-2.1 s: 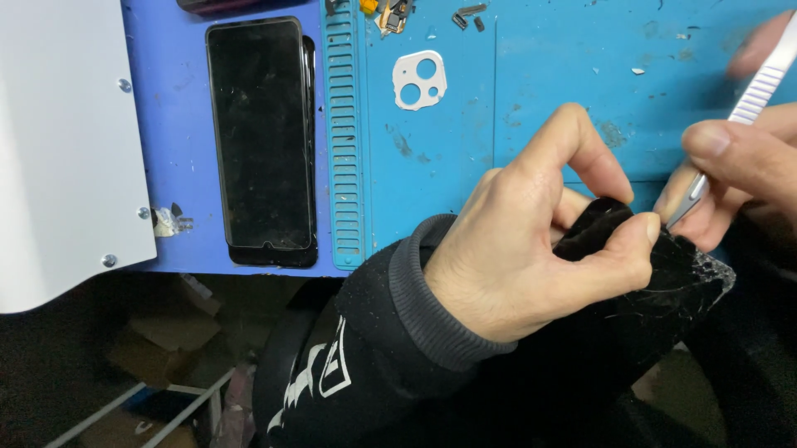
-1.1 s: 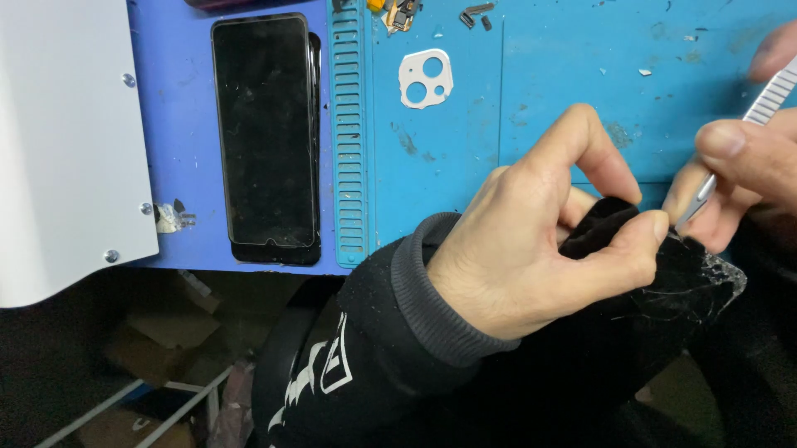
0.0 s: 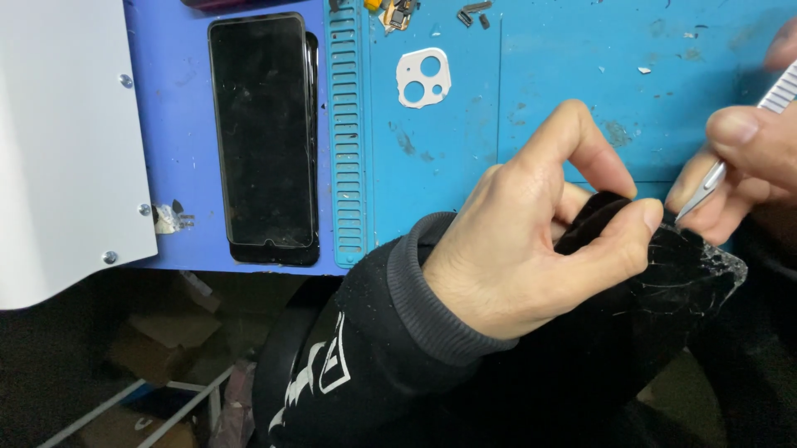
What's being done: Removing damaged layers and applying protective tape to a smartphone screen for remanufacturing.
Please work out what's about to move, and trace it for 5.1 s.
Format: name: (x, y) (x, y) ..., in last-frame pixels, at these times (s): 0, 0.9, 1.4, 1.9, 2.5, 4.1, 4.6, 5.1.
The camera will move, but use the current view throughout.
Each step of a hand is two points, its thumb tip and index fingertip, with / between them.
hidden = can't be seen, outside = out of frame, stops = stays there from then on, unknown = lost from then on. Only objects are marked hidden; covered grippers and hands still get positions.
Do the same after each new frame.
cracked black phone screen: (635, 311) (634, 313) (637, 314) (633, 312) (633, 310) (620, 321) (613, 349) (614, 325)
metal scalpel: (753, 128) (747, 118) (750, 119) (747, 123) (750, 116) hidden (763, 259) (754, 166)
left hand: (655, 223)/(609, 192) (652, 218)/(605, 192) (655, 220)/(609, 194) (650, 214)/(604, 194) (649, 200)/(609, 186) (649, 184)/(616, 176) (650, 203)/(612, 193) (630, 179)/(602, 185)
right hand: (756, 114)/(762, 78) (737, 124)/(756, 85) (726, 133)/(730, 104) (740, 117)/(761, 79) (753, 111)/(763, 69) unknown

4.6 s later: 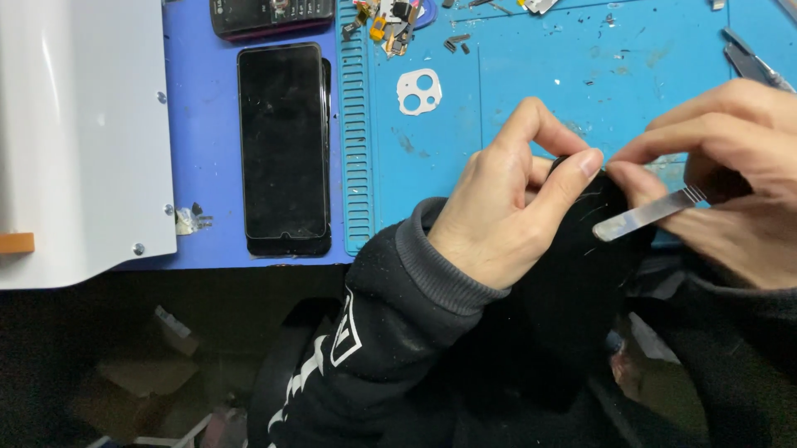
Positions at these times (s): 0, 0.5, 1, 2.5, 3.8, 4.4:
cracked black phone screen: (583, 280) (581, 259) (577, 238) (570, 256) (574, 256) (575, 251)
metal scalpel: (679, 202) (668, 150) hidden (665, 206) (676, 142) (654, 131)
left hand: (592, 159)/(567, 160) (577, 145)/(560, 156) (589, 149)/(576, 129) (595, 194)/(572, 107) (601, 207)/(578, 114) (599, 194)/(575, 106)
right hand: (614, 182)/(628, 154) (644, 147)/(632, 125) (683, 125)/(703, 97) (610, 195)/(617, 149) (636, 159)/(636, 152) (633, 141)/(639, 121)

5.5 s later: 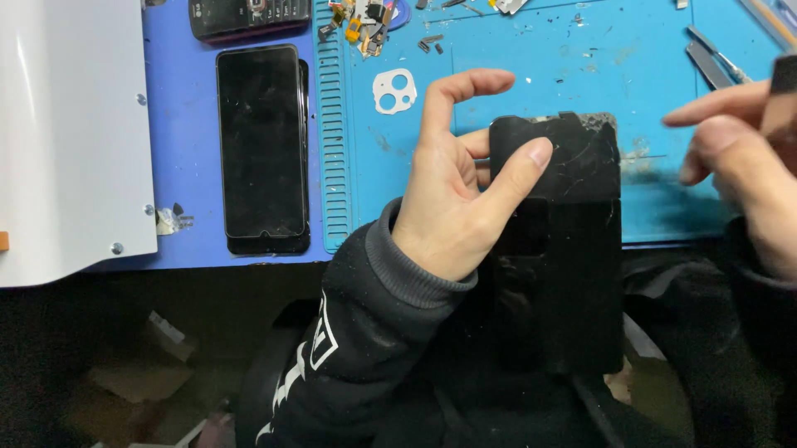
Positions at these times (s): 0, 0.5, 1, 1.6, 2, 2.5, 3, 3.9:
cracked black phone screen: (558, 243) (549, 207) (554, 171) (560, 138) (544, 138) (534, 134) (531, 115) (440, 281)
metal scalpel: (782, 100) (697, 172) (693, 140) (690, 112) (685, 113) (701, 134) (785, 189) (567, 238)
left hand: (542, 154)/(503, 88) (522, 141)/(506, 87) (535, 151)/(533, 119) (543, 130)/(536, 101) (520, 125)/(496, 79) (515, 137)/(477, 80) (528, 141)/(474, 66) (411, 244)/(456, 212)
right hand: (740, 118)/(700, 111) (616, 199)/(608, 195) unknown

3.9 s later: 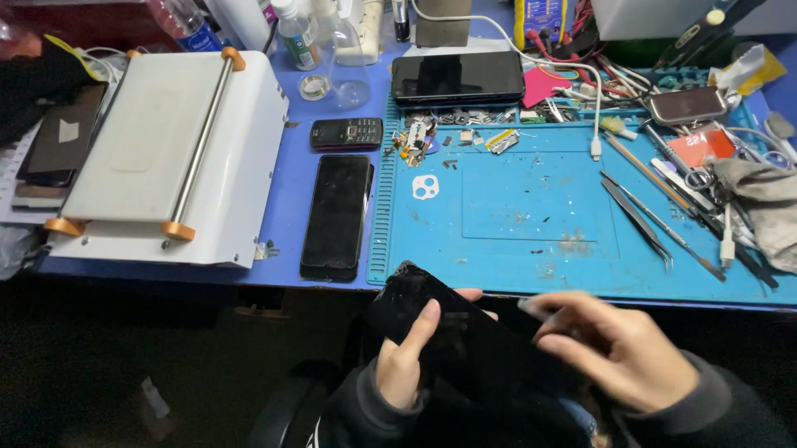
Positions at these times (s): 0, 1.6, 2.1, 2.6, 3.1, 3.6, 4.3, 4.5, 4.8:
cracked black phone screen: (455, 339) (468, 332) (461, 332) (465, 349) (468, 347) (472, 353) (458, 357) (450, 362) (450, 359)
metal scalpel: (548, 316) (746, 206) stops
grey cleaning cloth: (765, 202) hidden (683, 256) (706, 312) (734, 380) outside (587, 267) (503, 269) (589, 280)
left hand: (436, 306)/(469, 290) (462, 301)/(497, 299) (453, 304)/(495, 302) (461, 315)/(507, 313) (468, 321)/(508, 319) (473, 327)/(512, 323) (460, 327)/(501, 318) (447, 332)/(489, 321) (447, 333)/(490, 321)

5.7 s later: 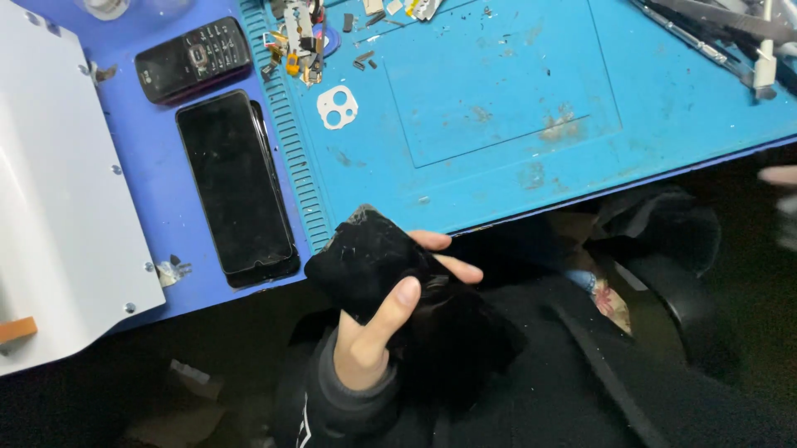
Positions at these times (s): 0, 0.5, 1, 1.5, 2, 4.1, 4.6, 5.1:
cracked black phone screen: (415, 309) (441, 286) (454, 283) (473, 247) (483, 190) (487, 171) (479, 177) (470, 212)
grey cleaning cloth: (788, 224) (759, 220) (753, 256) (766, 167) outside stops
left hand: (415, 281)/(439, 237) (452, 277)/(455, 222) (467, 279)/(469, 222) (463, 238)/(436, 164) (468, 212)/(414, 132) (460, 214)/(467, 171) (461, 220)/(469, 167) (466, 235)/(455, 178)
right hand: (592, 150)/(525, 129) (755, 103)/(693, 78) (752, 215)/(727, 190) unknown

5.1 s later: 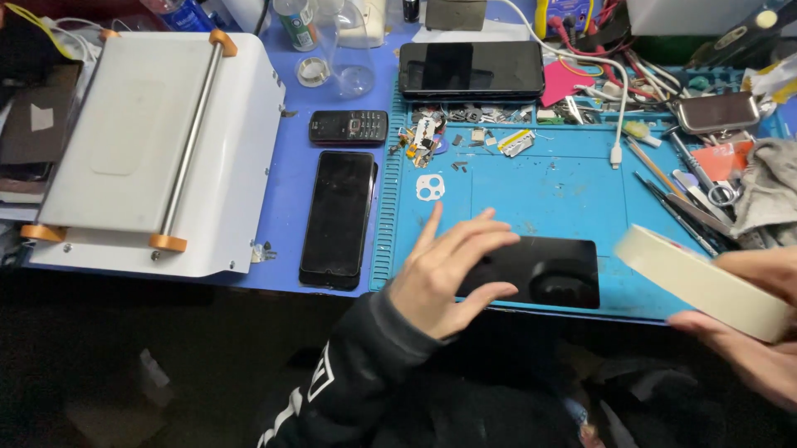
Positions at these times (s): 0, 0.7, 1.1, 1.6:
roll of masking tape: hidden (555, 249) (542, 250) (574, 250)
left hand: (508, 297)/(516, 250) (483, 275)/(476, 239) (487, 277)/(472, 230) (482, 273)/(476, 228)

